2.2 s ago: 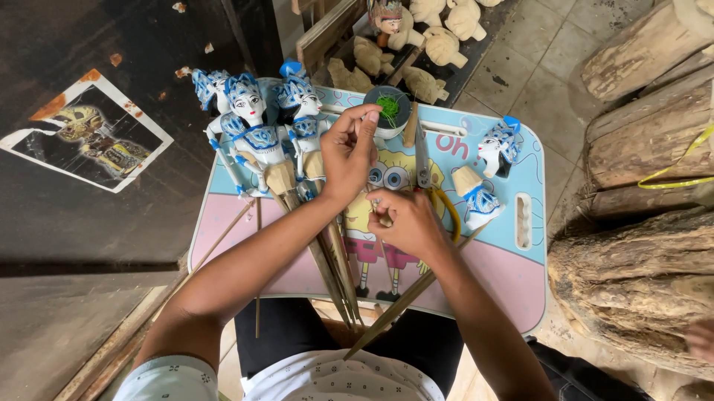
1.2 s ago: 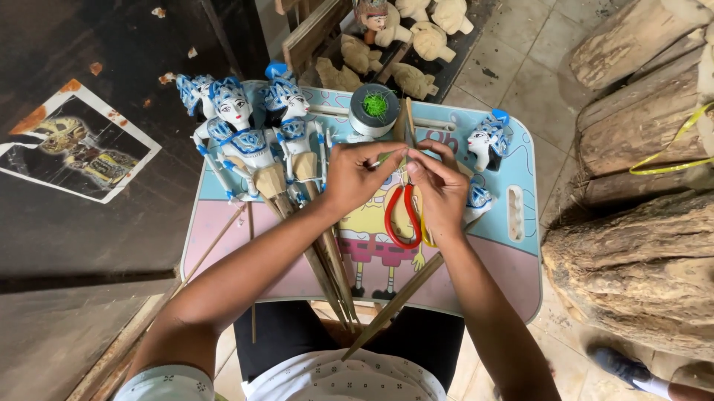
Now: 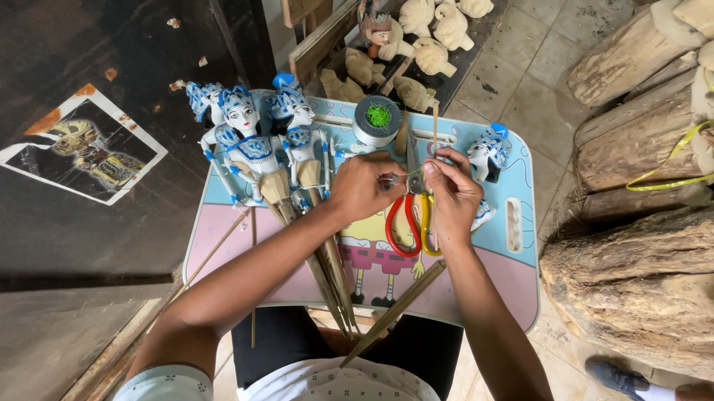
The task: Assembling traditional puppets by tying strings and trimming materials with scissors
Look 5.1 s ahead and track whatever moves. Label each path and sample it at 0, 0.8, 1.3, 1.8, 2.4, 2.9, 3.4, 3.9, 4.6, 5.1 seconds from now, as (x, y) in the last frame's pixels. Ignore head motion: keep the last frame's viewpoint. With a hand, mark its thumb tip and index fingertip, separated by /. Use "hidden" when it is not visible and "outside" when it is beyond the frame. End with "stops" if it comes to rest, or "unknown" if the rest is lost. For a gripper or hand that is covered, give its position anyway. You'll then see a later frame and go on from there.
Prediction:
thin wooden stick: (435, 175) (432, 175) (428, 173) (430, 175) (427, 177) (423, 177) (421, 178) (419, 176) (422, 177) (420, 187)
short white string: (415, 172) (420, 167) (417, 163) (415, 166) (414, 165) hidden hidden hidden (408, 157) (405, 154)
left hand: (402, 181)/(405, 177) (416, 173)/(418, 163) (414, 168)/(416, 158) (413, 172)/(416, 161) (413, 168)/(419, 154) (408, 165)/(412, 163) (412, 168)/(420, 159) (413, 172)/(416, 164) (408, 153)/(410, 147) (405, 154)/(407, 146)
right hand: (427, 165)/(428, 158) (428, 165)/(426, 156) (423, 167)/(422, 159) (419, 167)/(423, 158) (416, 167)/(416, 160) (410, 171)/(411, 166) (410, 172)/(409, 165) (409, 175)/(408, 168) (415, 169)/(418, 154) (416, 171)/(414, 151)

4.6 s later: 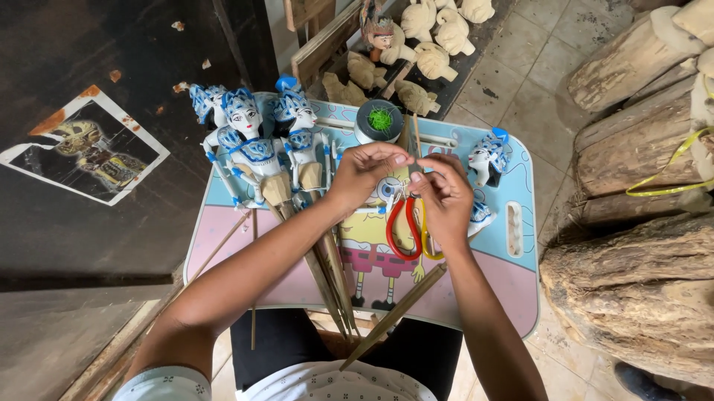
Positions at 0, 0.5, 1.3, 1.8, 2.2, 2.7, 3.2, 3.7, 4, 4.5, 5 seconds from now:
thin wooden stick: (424, 182) (421, 191) (429, 202) stops
short white string: (411, 162) (408, 158) (405, 155) (403, 151) stops
left hand: (410, 158)/(412, 152) (408, 159)/(409, 150) (405, 159)/(406, 149) (403, 155)/(407, 150) (401, 155)/(405, 151) (403, 157)/(405, 152) (402, 157)/(404, 152) (404, 157)/(405, 151) (403, 158)/(399, 150) (404, 157)/(397, 151) (405, 157)/(402, 155)

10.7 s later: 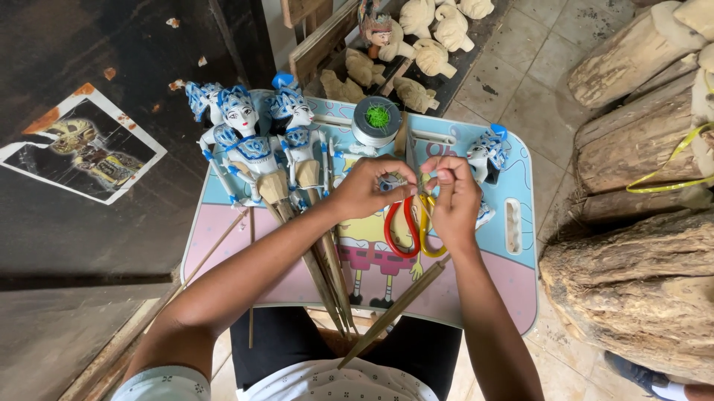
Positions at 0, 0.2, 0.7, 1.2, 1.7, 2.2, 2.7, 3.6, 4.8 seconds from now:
thin wooden stick: (428, 228) (428, 242) (422, 257) (430, 251) (422, 243) (423, 240) (423, 239) (424, 236) (426, 226)
short white string: (422, 185) (420, 184) (419, 191) (416, 188) (406, 180) (403, 177) stops
left hand: (415, 190)/(421, 183) (408, 195)/(412, 188) (405, 193)/(408, 193) (406, 191)/(409, 193) (398, 177)/(403, 185) (397, 173)/(400, 181) (395, 175)/(400, 184) (395, 173)/(403, 178) (404, 182)/(398, 179)
right hand: (447, 166)/(435, 171) (460, 166)/(447, 166) (467, 163)/(459, 164) (495, 161)/(488, 162) (428, 171)/(423, 163) (407, 188)/(408, 183) (427, 177)/(425, 173) (419, 193)/(421, 190) (419, 171)/(416, 167)

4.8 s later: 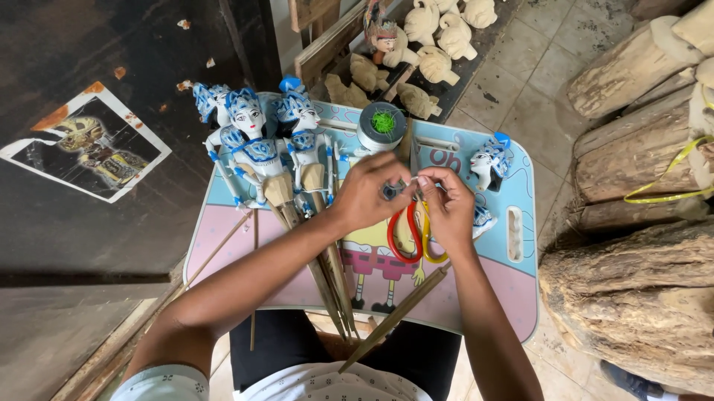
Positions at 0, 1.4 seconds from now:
right hand: (424, 177)/(421, 172) (415, 184)/(411, 184)

